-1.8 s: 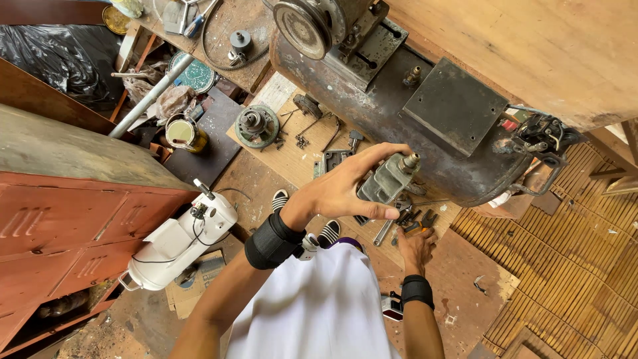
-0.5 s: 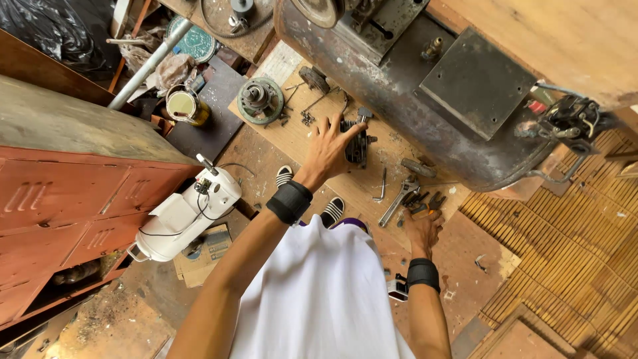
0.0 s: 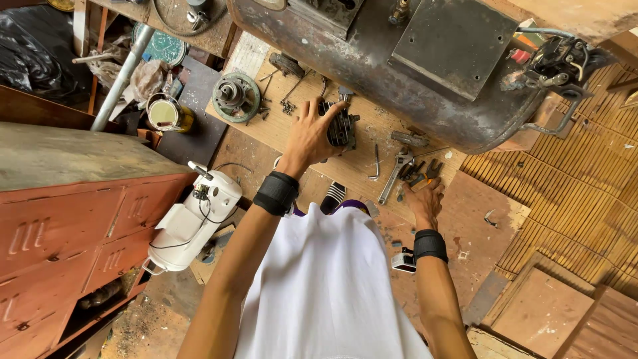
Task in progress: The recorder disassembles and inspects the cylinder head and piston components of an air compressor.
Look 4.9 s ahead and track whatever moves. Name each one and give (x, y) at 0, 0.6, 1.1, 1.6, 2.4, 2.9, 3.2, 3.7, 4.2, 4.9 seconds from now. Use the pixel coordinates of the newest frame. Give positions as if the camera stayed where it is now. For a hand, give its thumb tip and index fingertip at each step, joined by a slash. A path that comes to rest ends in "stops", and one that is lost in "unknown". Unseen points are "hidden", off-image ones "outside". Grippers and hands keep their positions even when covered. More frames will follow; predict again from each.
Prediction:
finned metal cylinder head: (337, 125) (331, 115) (319, 114) (318, 123) (328, 125) (241, 137) (253, 146) (272, 142) (272, 127) (272, 124)
square metal valve plate: hidden (335, 136) (335, 136) (335, 136) (335, 136) (335, 136) (319, 133) stops
green compressor block with finned cylinder: (344, 135) (344, 135) (344, 135) (344, 135) (344, 135) (312, 135) (295, 135) (284, 124) (282, 115) (284, 115)
left hand: (341, 152)/(344, 102) (337, 140)/(327, 81) (334, 145)/(316, 85) (293, 106)/(322, 107) (336, 149)/(327, 97) (239, 124)/(240, 117) (239, 132)/(258, 141) (260, 128)/(270, 136) (282, 136)/(258, 125) (287, 147)/(254, 119)
right hand: (403, 184)/(442, 178) (395, 180)/(406, 184) (385, 184)/(393, 193) (392, 150)/(396, 152) (373, 168)/(387, 151) (305, 153)/(331, 106) (307, 153)/(326, 110) (310, 149)/(327, 108) stops

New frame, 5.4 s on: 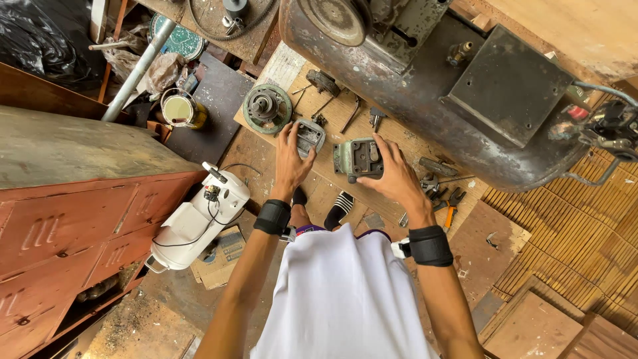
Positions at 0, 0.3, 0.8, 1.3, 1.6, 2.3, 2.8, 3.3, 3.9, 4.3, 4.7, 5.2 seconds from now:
square metal valve plate: (366, 158) (362, 155) (363, 153) (375, 135) (444, 127) (493, 124) (470, 122) (467, 122) (382, 131) (326, 141) (301, 140) (300, 133)
green compressor block with finned cylinder: (356, 159) (354, 160) (358, 162) (372, 175) (372, 175) (372, 175) (372, 175) (372, 175) (372, 175) (372, 175) (351, 154) (349, 149)
left hand: (314, 149)/(292, 121) (353, 182)/(346, 130) (355, 177)/(355, 133) (392, 159)/(366, 113) (433, 156)/(428, 96) (424, 162)/(428, 136) (409, 162)/(412, 148) (405, 160)/(407, 148) (384, 156)/(368, 104) (333, 154)/(321, 122) (308, 154)/(291, 130) (310, 148)/(291, 130)
right hand: (359, 183)/(378, 132) (362, 179)/(370, 132) (362, 177)/(369, 132) (378, 162)/(388, 149) (440, 153)/(441, 149) (500, 142)/(481, 144) (479, 139)/(462, 143) (478, 139)/(461, 142) (389, 145)/(394, 141) (342, 161)/(346, 150) (342, 166)/(359, 129) (339, 172)/(364, 124)

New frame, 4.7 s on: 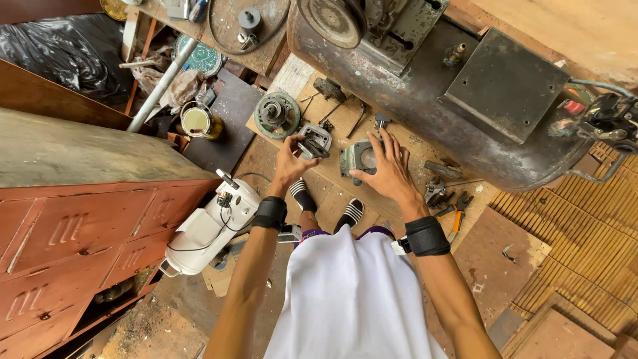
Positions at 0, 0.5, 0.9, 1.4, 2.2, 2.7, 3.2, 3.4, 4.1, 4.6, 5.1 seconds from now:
green compressor block with finned cylinder: (360, 160) (358, 155) (360, 155) (362, 161) (366, 164) (365, 165) (366, 170) (362, 180) (356, 179) (363, 187) (362, 183)
small dark threaded plug: (357, 182) (355, 182) (354, 182) (352, 182) (355, 189) hidden hidden hidden (374, 194) stops
left hand: (319, 161)/(303, 138) (321, 155)/(303, 139) (321, 159)/(304, 131) (361, 159)/(356, 132) (371, 185)/(363, 141) (372, 185)/(360, 140) (365, 190)/(360, 144) (368, 188)/(350, 147) (342, 163)/(333, 162) (349, 173)/(343, 149) (382, 199)/(388, 189)
right hand: (352, 172)/(368, 135) (349, 177)/(373, 131) (351, 177)/(378, 127) (395, 189)/(408, 176) (383, 182)/(381, 172) (385, 188)/(385, 179) (375, 189)/(380, 176) (382, 182)/(386, 176) (390, 178)/(391, 177) (425, 218)/(436, 221) (425, 221)/(434, 227)

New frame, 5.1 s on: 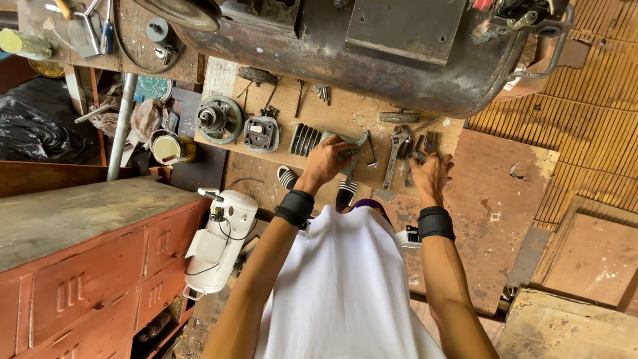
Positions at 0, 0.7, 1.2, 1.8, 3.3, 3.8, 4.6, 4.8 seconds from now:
orange and black pliers: (430, 153) (371, 162) (364, 168) (378, 162) (381, 158) (403, 160) (430, 154) (432, 154)
right hand: (412, 159)/(425, 162) (363, 192)/(375, 174) (356, 199)/(367, 174) (393, 183)/(382, 165) (391, 185)/(386, 161) (406, 187)/(401, 164) (413, 172)/(427, 162) (412, 171)/(429, 161)

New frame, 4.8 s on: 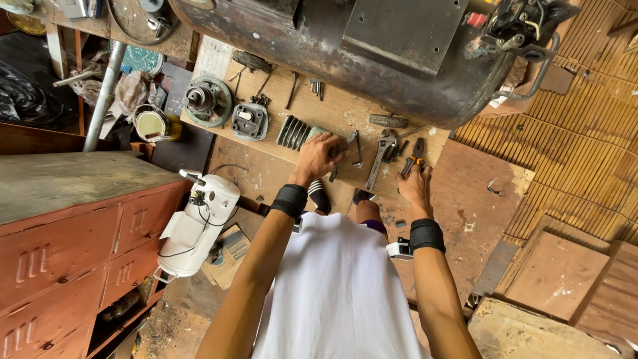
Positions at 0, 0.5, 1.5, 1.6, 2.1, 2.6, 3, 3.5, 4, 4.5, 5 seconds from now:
small dark threaded plug: (334, 151) (338, 151) hidden hidden hidden hidden hidden (342, 150) (388, 173) (389, 168) hidden
left hand: (348, 151)/(337, 141) (344, 157)/(345, 147) (350, 152)/(341, 136) (350, 158)/(340, 142) (348, 152)/(341, 146) (348, 162)/(343, 142) (348, 150)/(342, 142) (345, 154)/(344, 144) (392, 178)/(390, 171) (388, 173)/(391, 163) (288, 142)/(287, 128)

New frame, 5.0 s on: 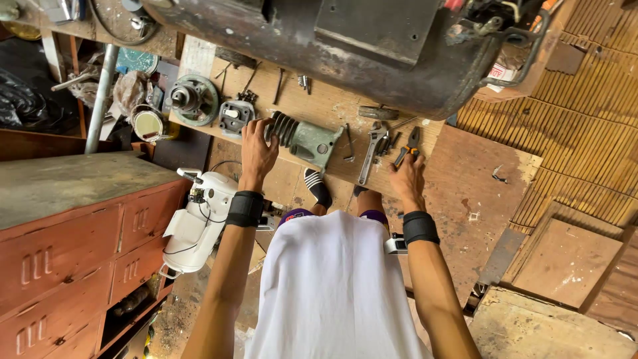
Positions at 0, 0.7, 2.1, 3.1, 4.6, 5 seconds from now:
orange and black pliers: (410, 149) (406, 148) (410, 149) (396, 151) stops
left hand: (273, 134)/(271, 120) (299, 153)/(290, 147) (292, 147)/(285, 147) (278, 135)/(276, 143) (287, 157)/(272, 114) (290, 155)/(275, 114)
right hand: (390, 164)/(407, 156) (389, 164)/(408, 157) (392, 163)/(411, 161) (298, 153)/(302, 138) (297, 156)/(295, 143) (296, 158)/(293, 146)

